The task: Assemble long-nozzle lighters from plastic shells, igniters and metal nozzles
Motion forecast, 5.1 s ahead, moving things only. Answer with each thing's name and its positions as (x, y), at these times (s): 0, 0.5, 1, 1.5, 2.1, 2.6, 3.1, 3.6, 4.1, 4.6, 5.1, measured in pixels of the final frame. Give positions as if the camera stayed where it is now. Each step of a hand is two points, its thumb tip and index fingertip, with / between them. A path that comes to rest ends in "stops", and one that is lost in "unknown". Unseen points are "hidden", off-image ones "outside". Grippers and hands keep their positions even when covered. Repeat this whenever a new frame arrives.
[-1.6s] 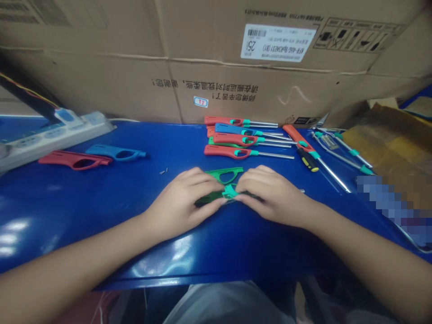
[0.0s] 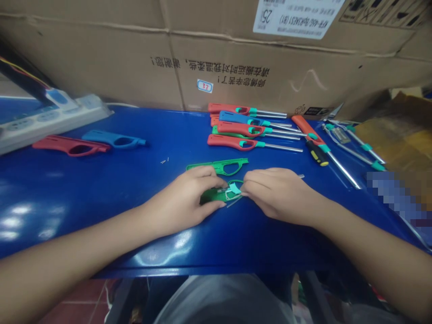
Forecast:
left hand: (223, 200)/(229, 190) (224, 200)/(229, 188) (224, 202)/(228, 191) (224, 204)/(232, 191) (224, 204)/(234, 191) (219, 208)/(240, 196) (222, 206)/(239, 199) (224, 207)/(239, 201) (220, 200)/(234, 197) (218, 199)/(230, 197) (216, 201)/(227, 197)
right hand: (246, 192)/(247, 195) (249, 191)/(247, 197) (249, 201)/(246, 203) (251, 199)/(243, 199) (256, 193)/(255, 192) (254, 192)/(254, 193) (253, 192)/(254, 193) (255, 197)/(252, 197) (291, 148)/(285, 147) (388, 115)/(376, 108) (337, 130)/(346, 127)

